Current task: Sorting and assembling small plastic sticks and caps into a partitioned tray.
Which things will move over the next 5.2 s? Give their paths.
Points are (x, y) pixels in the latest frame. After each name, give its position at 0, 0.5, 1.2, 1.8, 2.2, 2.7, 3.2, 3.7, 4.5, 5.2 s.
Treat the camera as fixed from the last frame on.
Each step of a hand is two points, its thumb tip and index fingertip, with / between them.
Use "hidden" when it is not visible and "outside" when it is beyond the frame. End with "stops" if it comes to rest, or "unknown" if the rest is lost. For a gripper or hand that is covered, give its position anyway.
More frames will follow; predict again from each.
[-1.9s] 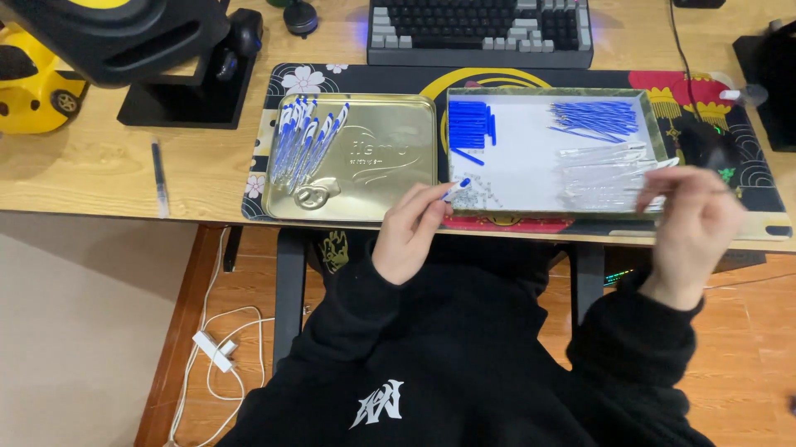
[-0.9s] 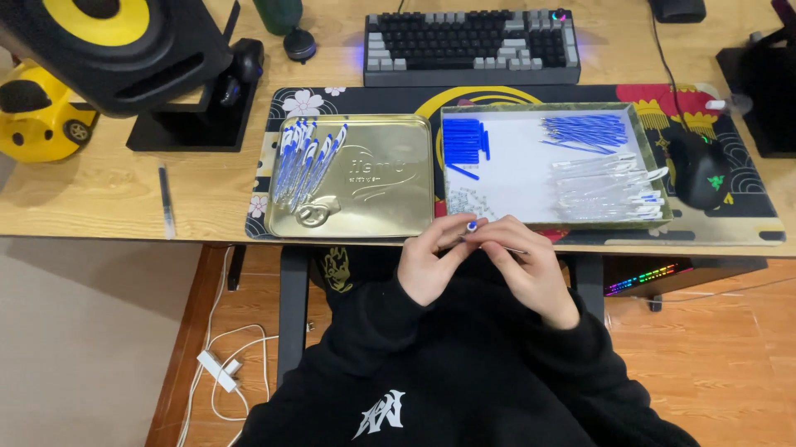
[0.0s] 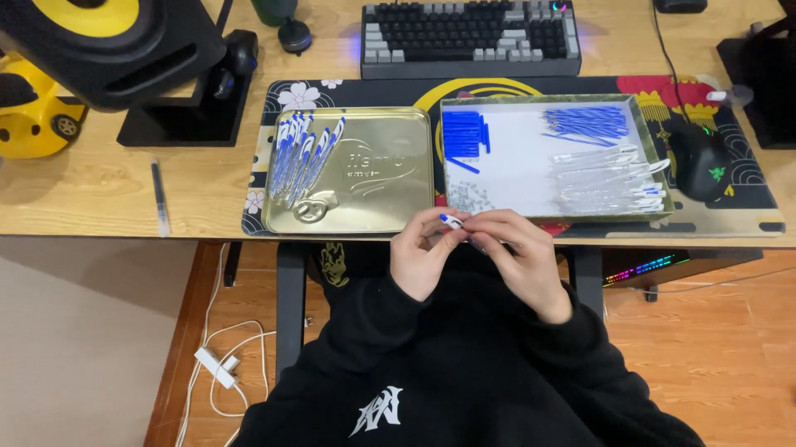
clear pen with white clip: (459, 230) (461, 241) (469, 250) (448, 258) (393, 225) (446, 214) (494, 204) (461, 162) (534, 127) (464, 165)
blue pen plunger: hidden hidden hidden (538, 240) (515, 127) (494, 135) stops
thin blue ink refill: hidden hidden hidden hidden hidden hidden hidden hidden (461, 179) (429, 173)
left hand: (466, 230)/(455, 209) (476, 241)/(471, 231) (482, 250)/(484, 232) (479, 248)/(488, 242) (418, 206)/(428, 200) (461, 236)/(467, 225) (442, 213)/(449, 201) (449, 215)/(450, 204) (446, 214)/(447, 203) (424, 204)/(427, 193)
right hand: (474, 231)/(465, 228) (481, 240)/(472, 242) (484, 245)/(476, 236) (563, 232)/(559, 232) (527, 131)/(523, 127) (509, 125)/(506, 123) (474, 212)/(464, 195) (448, 181)/(449, 192) (489, 155)/(478, 139) (464, 198)/(466, 198)

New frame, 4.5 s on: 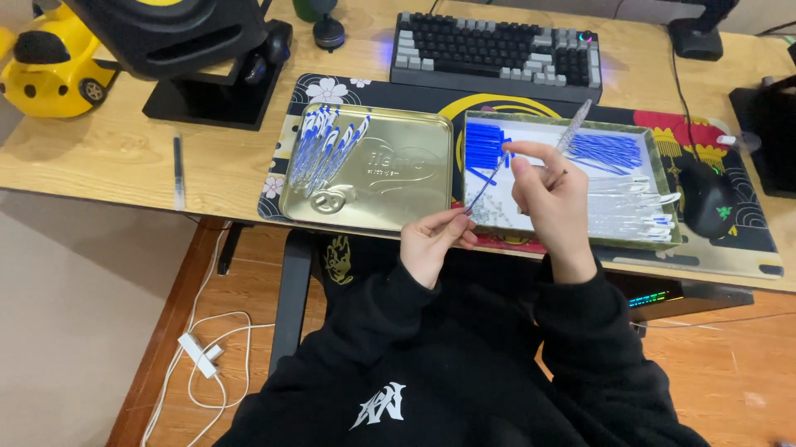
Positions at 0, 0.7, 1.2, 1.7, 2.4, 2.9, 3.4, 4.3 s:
clear pen with white clip: (566, 139) (486, 173) (551, 214) (657, 229) outside (607, 127) (625, 181) (621, 174)
thin blue ink refill: (485, 184) (455, 175) (523, 225) (611, 237) hidden hidden (607, 172) (607, 172)
left hand: (464, 218)/(465, 208) (445, 205)/(448, 196) (504, 239)/(509, 221) (669, 446)/(685, 445) (571, 398)/(585, 377) (484, 260)/(504, 246) (424, 216)/(438, 203) (367, 160)/(373, 149)
right hand: (516, 163)/(507, 146) (482, 205)/(483, 205) (521, 219)/(505, 218) (589, 232)/(567, 236) (708, 150)/(688, 151) (603, 149)/(627, 148) (634, 188)/(633, 183) (719, 192)/(671, 191)

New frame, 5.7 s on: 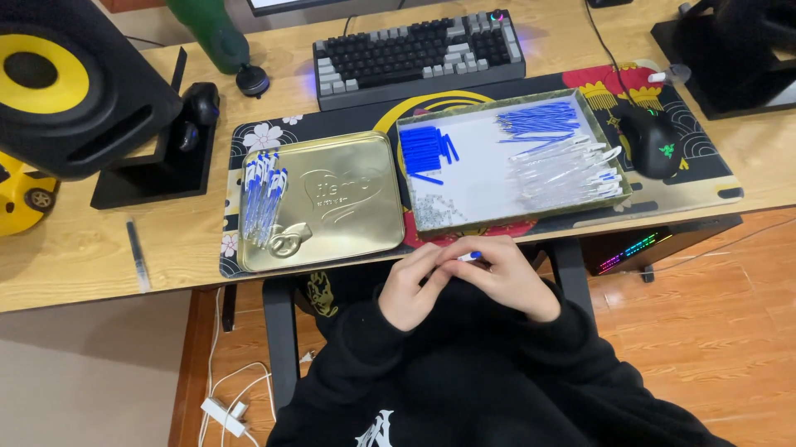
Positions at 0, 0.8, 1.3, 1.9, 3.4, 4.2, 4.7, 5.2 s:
clear pen with white clip: (465, 258) (431, 248) (432, 247) (423, 255) (436, 247) (421, 244) stops
left hand: (451, 264)/(462, 246) (435, 248)/(433, 230) (437, 252)/(429, 229) (436, 254)/(431, 244) (429, 251)/(436, 234) (415, 245)/(411, 219) (416, 248)/(407, 223) (421, 247)/(421, 232)
right hand: (444, 259)/(435, 260) (456, 242)/(440, 251) (447, 241)/(441, 246) (434, 253)/(429, 253) (474, 224)/(449, 226) (443, 247)/(423, 245) (450, 249)/(429, 248) (446, 242)/(426, 249)

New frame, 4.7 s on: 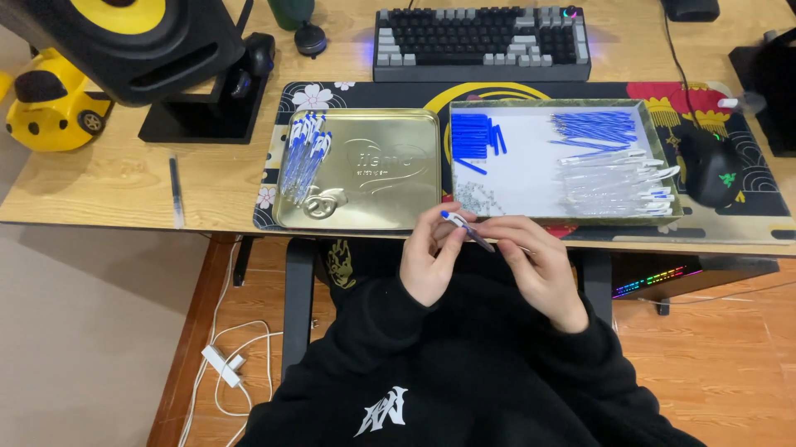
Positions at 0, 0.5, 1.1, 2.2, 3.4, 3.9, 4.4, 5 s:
clear pen with white clip: (468, 231) (468, 231) (481, 242) (478, 248) (466, 243) (448, 270) (511, 195) (530, 121)
blue pen plunger: hidden hidden hidden (526, 228) (514, 124) (503, 126) stops
left hand: (459, 230)/(456, 204) (465, 231)/(469, 215) (490, 248)/(491, 229) (489, 249)/(497, 236) (485, 241)/(484, 237) (455, 256)/(465, 249) (462, 229)/(466, 211) (467, 224)/(471, 211)
right hand: (500, 236)/(478, 231) (496, 228)/(473, 232) (522, 225)/(494, 227) (547, 213)/(538, 219) (523, 132)/(525, 135) (465, 182)/(454, 177) (493, 211)/(487, 196) (510, 142)/(506, 133)

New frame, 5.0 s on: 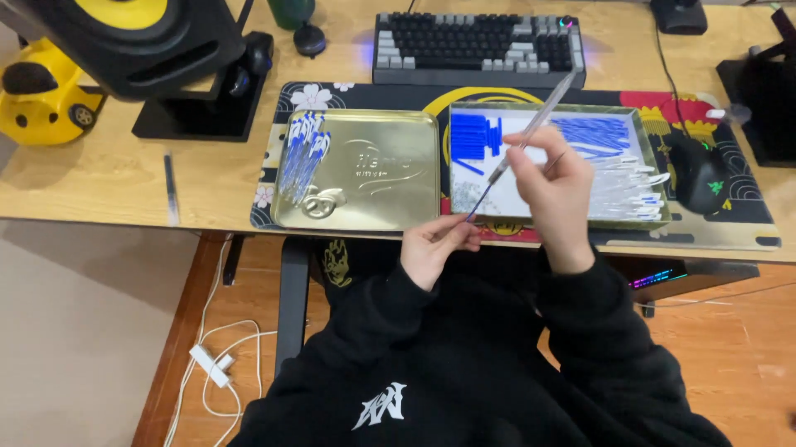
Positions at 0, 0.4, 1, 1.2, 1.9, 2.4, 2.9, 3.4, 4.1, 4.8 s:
clear pen with white clip: (532, 127) (573, 119) (538, 121) (511, 153) (499, 166) (482, 187) (587, 110) (602, 125) (585, 116) (608, 129)
thin blue ink refill: (483, 196) (477, 184) (470, 187) (458, 176) (451, 174) (454, 190) (568, 122) (581, 142) (583, 144) (587, 128)
left hand: (466, 226)/(469, 214) (457, 222)/(461, 209) (451, 216)/(454, 205) (442, 210)/(445, 201) (439, 208)/(444, 201) (455, 221)/(465, 216) (477, 377)/(535, 363) outside (402, 366)/(492, 299) (339, 197)/(365, 176)
right hand: (512, 147)/(508, 138) (557, 136)/(547, 119) (513, 152)/(515, 145) (503, 179)/(506, 179) (492, 193)/(503, 196) (463, 206)/(461, 203) (572, 136)/(576, 136) (582, 153)/(610, 172) (586, 137)/(596, 140) (599, 138)/(606, 130)

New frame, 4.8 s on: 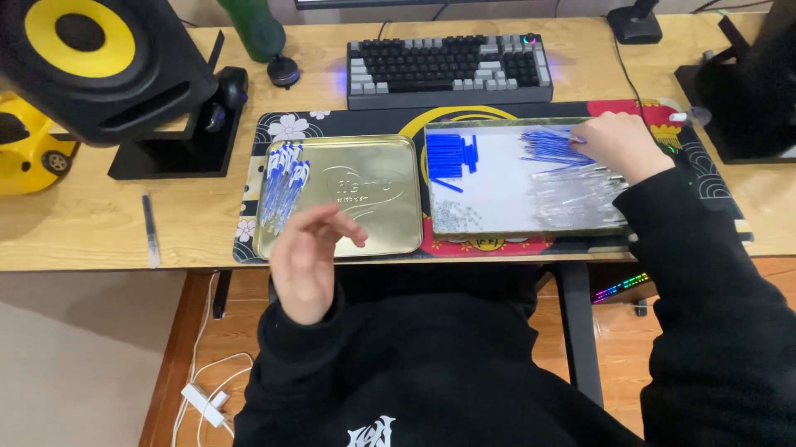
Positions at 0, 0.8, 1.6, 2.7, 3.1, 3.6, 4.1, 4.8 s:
clear pen with white clip: (577, 139) (578, 199) hidden hidden hidden hidden hidden hidden
clear pen with white clip: hidden hidden (324, 189) (450, 259) (440, 262) (452, 266) (453, 269) (457, 276)
left hand: (312, 233)/(337, 209) (309, 212)/(298, 207) (316, 209)/(311, 209) (458, 265)/(456, 248) (448, 257)/(446, 238) (448, 259)/(442, 240) (449, 263)/(443, 250) (470, 276)/(469, 258)
right hand: (569, 148)/(575, 140) (595, 199)/(590, 193) (579, 186)/(570, 179) (504, 252)/(478, 247) (476, 268)/(463, 262) (468, 266)/(457, 264) (473, 265)/(461, 263) (472, 266)/(463, 263)

